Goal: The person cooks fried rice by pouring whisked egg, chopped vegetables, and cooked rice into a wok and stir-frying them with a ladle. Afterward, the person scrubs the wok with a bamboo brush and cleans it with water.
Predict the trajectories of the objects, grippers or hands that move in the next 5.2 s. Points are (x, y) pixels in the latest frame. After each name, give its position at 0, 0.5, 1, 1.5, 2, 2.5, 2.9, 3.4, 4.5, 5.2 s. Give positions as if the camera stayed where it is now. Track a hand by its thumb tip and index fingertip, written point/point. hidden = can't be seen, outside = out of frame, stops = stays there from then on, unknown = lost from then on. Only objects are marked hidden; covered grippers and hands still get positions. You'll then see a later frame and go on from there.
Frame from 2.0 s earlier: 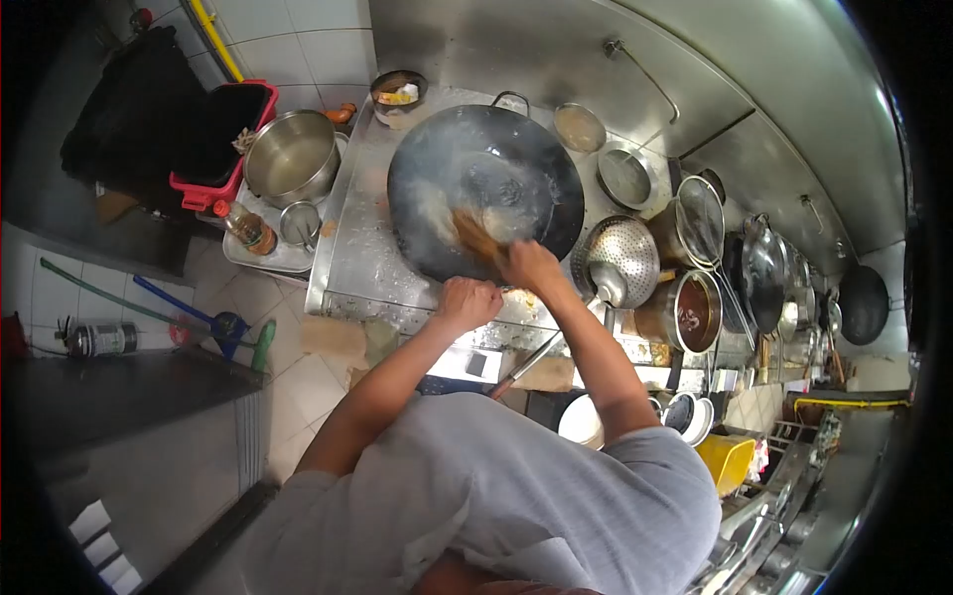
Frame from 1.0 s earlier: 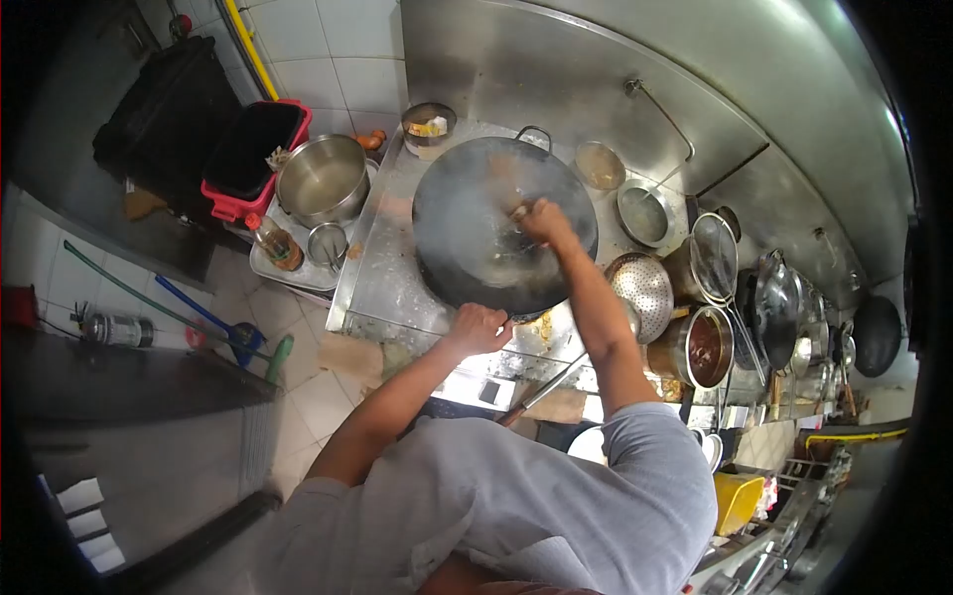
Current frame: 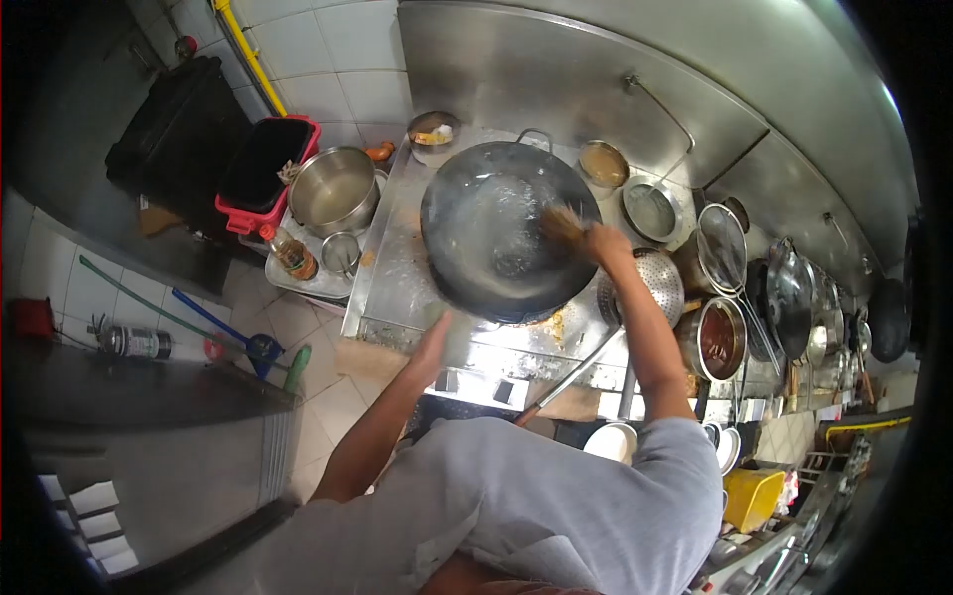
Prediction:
black wok: (509, 228) (504, 238) (509, 246) (530, 236) (526, 237) (501, 240) (522, 236) (521, 234) stops
bamboo wok brush: (566, 229) (548, 263) (596, 329) (576, 264) (571, 307) (556, 352) stops
green-grey cloth: (439, 317) (457, 306) (435, 300) (468, 293) (451, 299) (447, 303) (480, 307) (439, 341) (419, 370) (483, 313)
long-handled steel ladle: (600, 350) (600, 350) (600, 350) (600, 350) (600, 350) (605, 350) (618, 353) (726, 359) (679, 261) (592, 333)
left hand: (446, 317)/(457, 319) (468, 301)/(467, 299) (445, 301)/(443, 287) (477, 298)/(446, 280) (463, 303)/(432, 287) (457, 303)/(441, 299) (488, 304)/(471, 300) (440, 339)/(444, 334) (420, 363)/(430, 362) (493, 305)/(493, 308)
right hand: (575, 242)/(589, 235) (563, 314)/(575, 295) (593, 375)/(599, 361) (566, 310)/(587, 290) (566, 363)/(583, 333) (542, 390)/(571, 384) (553, 415)/(556, 423) (643, 440)/(646, 437) (699, 293)/(692, 288) (586, 435)/(586, 423)

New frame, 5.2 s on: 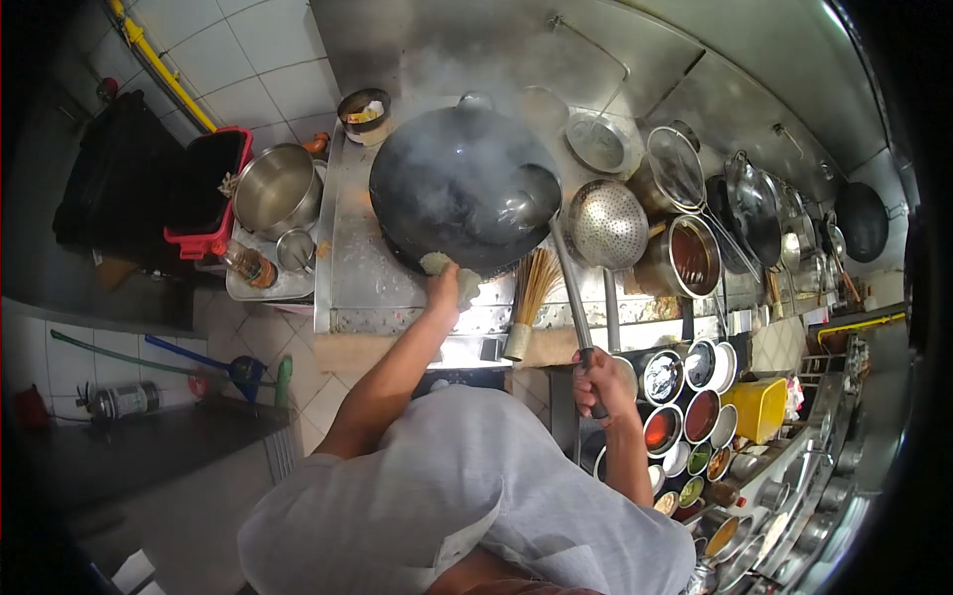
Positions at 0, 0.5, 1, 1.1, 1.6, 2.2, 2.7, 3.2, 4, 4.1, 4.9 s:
bamboo wok brush: (529, 300) (529, 300) (547, 293) (575, 281) (465, 162) (443, 196) (451, 221) (498, 217) (439, 217) (492, 221) (427, 190)
long-handled steel ladle: (563, 260) (590, 284) (581, 300) stops
right hand: (582, 372)/(579, 360) (546, 373)/(562, 366) (536, 337)/(553, 315) (561, 335)/(574, 310) (471, 192)/(480, 187) (461, 213)/(474, 203) (470, 240)/(480, 229) (515, 232)/(520, 218) (472, 233)/(477, 223) (511, 225)/(516, 211) (454, 214)/(451, 194)

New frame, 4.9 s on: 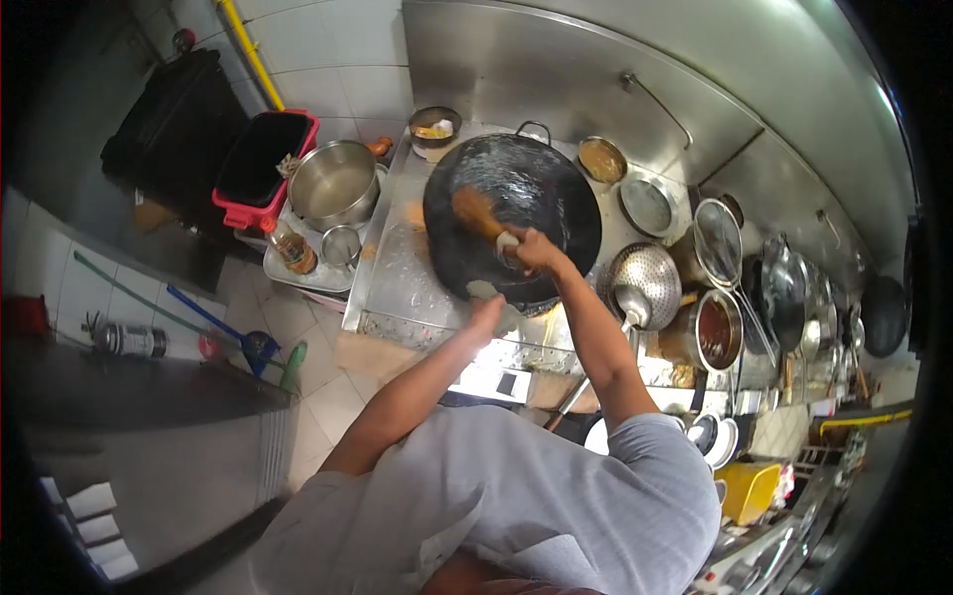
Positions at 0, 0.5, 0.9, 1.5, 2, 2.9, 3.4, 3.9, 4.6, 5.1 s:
black wok: (511, 220) (496, 236) (524, 223) (528, 232) (511, 239) (527, 224) (521, 221) stops
bamboo wok brush: (482, 219) (579, 313) (584, 272) (584, 293) (567, 336) stops
green-grey cloth: (488, 299) (423, 289) (449, 268) (451, 288) (449, 301) (491, 307) (480, 299) (479, 300) (486, 294) (415, 345)
long-handled steel ladle: (590, 372) (590, 372) (590, 372) (590, 372) (590, 372) (610, 373) (620, 346) stops
steel swivel faucet: (666, 109) (666, 109) (666, 109) (666, 109) (666, 109) (666, 109) (666, 109) (661, 109) (606, 105) (614, 93)
left hand: (503, 295)/(495, 294) (434, 296)/(435, 286) (465, 285)/(448, 265) (465, 300)/(442, 280) (461, 302)/(448, 298) (498, 287)/(499, 299) (489, 295)/(482, 296) (491, 298)/(472, 298) (498, 291)/(480, 295) (430, 340)/(409, 331)
right hand: (505, 248)/(505, 229) (572, 371)/(594, 349) (579, 326)/(596, 307) (581, 348)/(601, 320) (551, 381)/(580, 370) (547, 436)/(556, 432) (644, 279)/(645, 282) (682, 130)/(683, 129) (627, 100)/(635, 105) (566, 391)/(577, 387)

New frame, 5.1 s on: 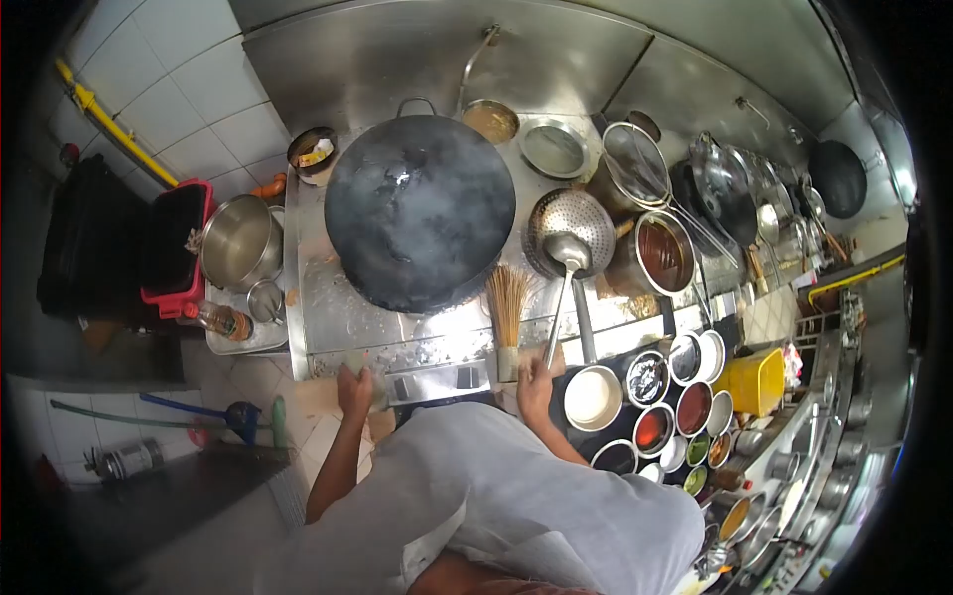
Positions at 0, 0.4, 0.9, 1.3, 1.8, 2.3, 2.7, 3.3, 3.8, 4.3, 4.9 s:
green-grey cloth: (362, 373) (340, 384) (359, 392) stops
long-handled steel ladle: (561, 300) (558, 308) (590, 202) (585, 169) (606, 196) (616, 262) (616, 280) (625, 282) (610, 273) (611, 232) (582, 175)
perforated steel skimmer: (570, 231) (570, 231) (570, 231) (561, 238) (568, 237) (571, 241) (573, 214) (567, 169) (586, 193) (569, 231) (566, 238)
left hand: (371, 365)/(352, 362) (357, 392)/(328, 386) (569, 333)/(565, 337) (568, 315)/(574, 323) (558, 315)/(561, 311) (558, 315)/(555, 312) (558, 309)/(555, 297) (550, 283)/(536, 260) (560, 297)/(551, 277) (557, 310)/(559, 311) (562, 354)/(556, 344)
right hand: (522, 367)/(533, 359) (526, 400)/(540, 395) (585, 281)/(594, 262) (585, 208)/(580, 204) (633, 245)/(621, 235) (630, 346)/(623, 326) (607, 385)/(617, 352) (583, 407)/(608, 373) (585, 403)/(603, 363) (605, 343)/(617, 307) (584, 211)/(584, 205)

